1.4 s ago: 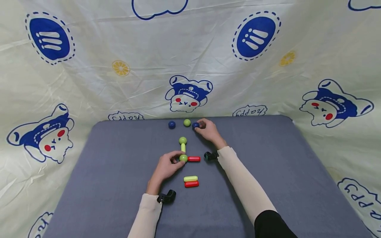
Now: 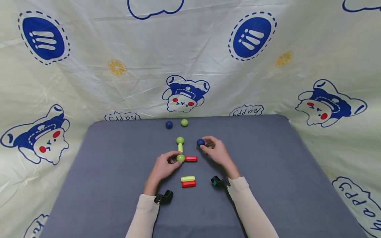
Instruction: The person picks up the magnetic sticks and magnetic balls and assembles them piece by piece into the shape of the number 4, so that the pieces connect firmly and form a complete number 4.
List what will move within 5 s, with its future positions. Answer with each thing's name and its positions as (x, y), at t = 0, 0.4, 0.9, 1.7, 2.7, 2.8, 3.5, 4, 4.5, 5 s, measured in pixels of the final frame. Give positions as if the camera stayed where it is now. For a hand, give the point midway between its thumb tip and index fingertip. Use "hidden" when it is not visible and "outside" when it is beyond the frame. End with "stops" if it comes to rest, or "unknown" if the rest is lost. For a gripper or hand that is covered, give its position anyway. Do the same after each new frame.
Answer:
dark blue magnetic ball: (201, 143) (203, 148) (206, 150) (203, 155) stops
right hand: (208, 142) (210, 147) (212, 150) (210, 155) stops

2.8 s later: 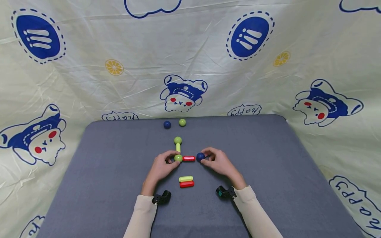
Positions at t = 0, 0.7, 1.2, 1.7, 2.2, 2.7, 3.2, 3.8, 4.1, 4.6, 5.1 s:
right hand: (208, 156) (206, 157) (207, 156) (207, 156) (207, 156) (207, 155) (201, 159) (193, 170) (191, 173) (191, 177) (191, 178)

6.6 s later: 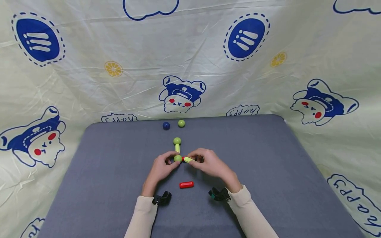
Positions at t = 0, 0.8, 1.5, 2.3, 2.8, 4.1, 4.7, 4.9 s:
light green magnetic stick: (189, 160) (192, 151) (196, 148) stops
right hand: (194, 160) (197, 151) (201, 146) (204, 144) stops

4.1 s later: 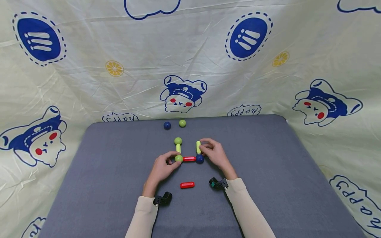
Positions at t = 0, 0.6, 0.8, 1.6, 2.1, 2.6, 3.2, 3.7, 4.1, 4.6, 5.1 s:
right hand: (206, 143) (206, 144) (206, 144) (208, 144) (208, 144) (203, 134) (194, 123) (191, 120) (190, 121) (189, 122) (195, 125)

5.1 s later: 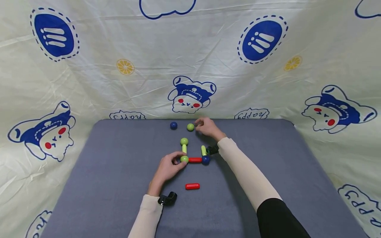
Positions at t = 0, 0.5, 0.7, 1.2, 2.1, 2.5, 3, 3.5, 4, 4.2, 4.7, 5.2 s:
light green magnetic ball: (190, 127) (166, 133) (166, 133) (166, 133) (166, 133) (166, 133) (166, 133) (166, 133) (164, 135) (164, 136) (167, 134) (179, 133)
left hand: (193, 158) (193, 158) (193, 158) (193, 158) (190, 158) (190, 159) (181, 154) (160, 136) (164, 132) (165, 133) (168, 132) (180, 129)
right hand: (202, 126) (197, 127) (194, 128) (177, 127) (187, 131) (196, 139) (207, 149) (211, 158) stops

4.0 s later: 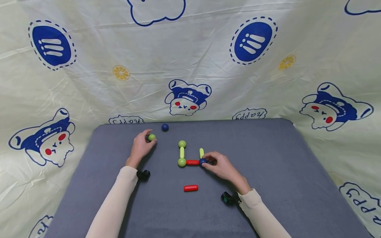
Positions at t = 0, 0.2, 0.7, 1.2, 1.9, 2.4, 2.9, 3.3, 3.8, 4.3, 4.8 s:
light green magnetic ball: (152, 138) (153, 138) (158, 137) (169, 134) (191, 136) (197, 140) (199, 140) (199, 141) (201, 143) stops
left hand: (162, 135) (163, 136) (166, 135) (177, 131) (198, 135) (204, 138) (206, 139) (207, 140) (209, 141) (207, 142) (195, 144)

